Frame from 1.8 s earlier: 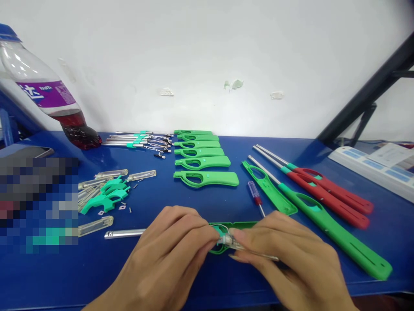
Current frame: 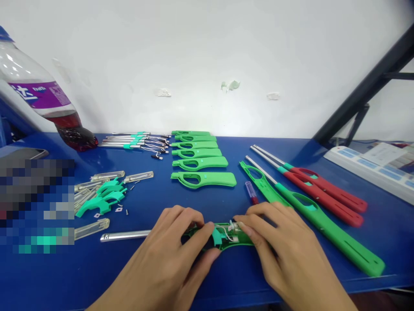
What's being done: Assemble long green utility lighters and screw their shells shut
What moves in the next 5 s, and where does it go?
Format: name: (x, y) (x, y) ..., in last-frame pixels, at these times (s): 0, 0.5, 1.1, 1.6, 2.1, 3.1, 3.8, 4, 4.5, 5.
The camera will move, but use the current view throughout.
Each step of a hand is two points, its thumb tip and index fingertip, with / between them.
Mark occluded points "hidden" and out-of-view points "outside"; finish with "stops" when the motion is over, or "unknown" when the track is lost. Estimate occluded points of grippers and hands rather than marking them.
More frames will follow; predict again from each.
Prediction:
clear plastic fuel tank: (241, 229) (240, 231) (239, 230) (240, 231) (240, 230) (240, 231) (244, 230) (245, 229) (245, 230) (248, 232)
left hand: (210, 240)/(218, 232) (215, 245)/(218, 232) (207, 243)/(227, 231) (206, 240)/(226, 232) (203, 242)/(226, 233) (204, 244)/(228, 233) (203, 241)/(231, 223) stops
right hand: (248, 224)/(237, 226) (247, 225)/(231, 222) (244, 226)/(229, 225) (244, 226)/(228, 225) (246, 226)/(229, 226) (243, 227)/(229, 228) (241, 228)/(235, 232) (241, 228)/(234, 231) (241, 228)/(234, 231) (281, 200)/(273, 193)

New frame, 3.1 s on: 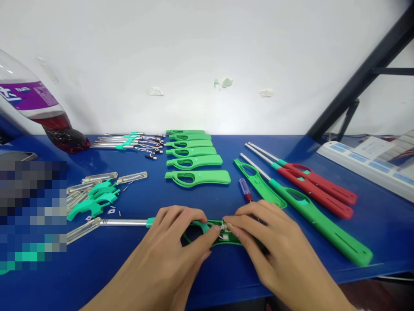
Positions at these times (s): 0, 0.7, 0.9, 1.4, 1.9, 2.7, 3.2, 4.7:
long green utility lighter body with metal nozzle: (207, 232) (209, 233) (209, 233) (211, 235) (215, 235) (214, 235) (205, 236) (194, 242)
green lighter shell cover half: (261, 185) (261, 185) (261, 185) (261, 185) (263, 185) (263, 186) (261, 183) (233, 232)
left hand: (197, 243)/(221, 231) (196, 240)/(224, 220) (196, 241)/(226, 218) (195, 243)/(226, 219) (194, 241)/(225, 219) (196, 238)/(222, 216) (169, 227)/(197, 203) (166, 218)/(191, 213)
right hand: (236, 224)/(222, 226) (234, 225)/(228, 229) (234, 225)/(227, 229) (234, 225)/(227, 229) (273, 196)/(266, 189) (269, 196)/(266, 189) (276, 195)/(273, 191) (258, 209)/(254, 207)

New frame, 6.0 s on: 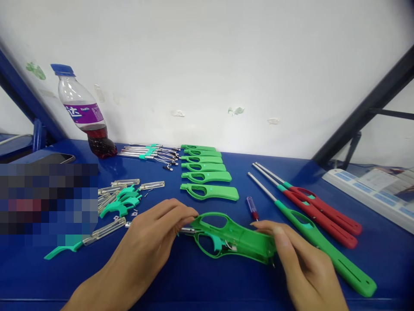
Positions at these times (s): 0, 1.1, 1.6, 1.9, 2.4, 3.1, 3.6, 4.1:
green lighter shell cover half: (236, 235) (241, 236) (232, 240) (231, 242) stops
left hand: (187, 212)/(199, 218) (190, 221)/(206, 222) (188, 224)/(200, 227) (189, 227)/(202, 229) (188, 230)/(203, 232) (186, 231)/(201, 232) (184, 231)/(204, 231) (185, 232)/(206, 229)
right hand: (272, 230)/(252, 224) (265, 234)/(255, 227) (245, 242)/(243, 231) (246, 247)/(244, 234) (244, 247)/(242, 230) (245, 247)/(242, 231) (247, 247)/(233, 231) (240, 251)/(227, 229)

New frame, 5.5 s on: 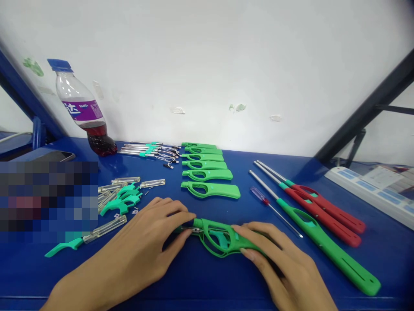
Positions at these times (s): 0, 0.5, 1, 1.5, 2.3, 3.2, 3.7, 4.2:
left hand: (189, 228)/(200, 220) (185, 221)/(194, 236) (183, 222)/(192, 238) (186, 221)/(198, 220) (190, 222)/(199, 224) (191, 230)/(198, 236) (193, 228)/(198, 238) (168, 232)/(178, 232)
right hand: (249, 248)/(233, 230) (248, 245)/(233, 227) (249, 246)/(233, 228) (249, 250)/(232, 232) (248, 248)/(230, 231) (253, 247)/(227, 232) (267, 253)/(233, 236) (262, 251)/(233, 235)

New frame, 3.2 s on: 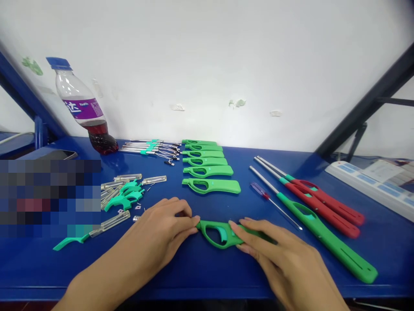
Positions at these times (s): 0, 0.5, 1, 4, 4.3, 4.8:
small screwdriver with purple and red handle: (268, 198) (268, 198) (268, 198) (268, 198) (259, 186) (320, 181)
left hand: (193, 224)/(200, 229) (194, 222)/(200, 232) (170, 226)/(180, 226) (147, 201)/(142, 212) (153, 201)/(150, 206) (204, 220)/(217, 229)
right hand: (253, 239)/(228, 226) (266, 244)/(233, 229) (262, 242)/(234, 228) (281, 215)/(272, 205) (252, 190)/(254, 181) (310, 166)/(310, 134)

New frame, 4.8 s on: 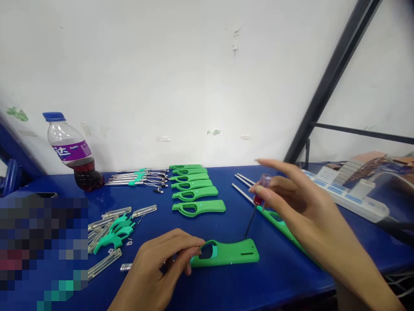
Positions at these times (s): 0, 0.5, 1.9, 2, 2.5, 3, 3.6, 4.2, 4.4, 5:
long green utility lighter body with metal nozzle: (210, 254) (210, 254) (210, 254) (210, 254) (210, 254) (210, 254) (202, 254) stops
small screwdriver with purple and red handle: (259, 200) (221, 217) (224, 216) (224, 216) (225, 218) (253, 224) (283, 216) (285, 217) stops
tiny metal screw: hidden (204, 248) (202, 247) (201, 247) (202, 249) (226, 256) hidden hidden hidden hidden
left hand: (194, 243)/(207, 249) (203, 247)/(206, 254) (199, 241)/(205, 244) (200, 242)/(205, 245) (203, 245)/(208, 241) (220, 251)/(227, 239) (247, 242)/(262, 231) (247, 238)/(260, 232) (247, 238)/(261, 233) (247, 242)/(261, 235)
right hand: (259, 188)/(258, 165) (228, 207)/(223, 190) (232, 203)/(225, 188) (230, 201)/(224, 187) (228, 208)/(222, 188) (244, 210)/(238, 196) (267, 213)/(261, 213) (269, 212)/(264, 215) stops

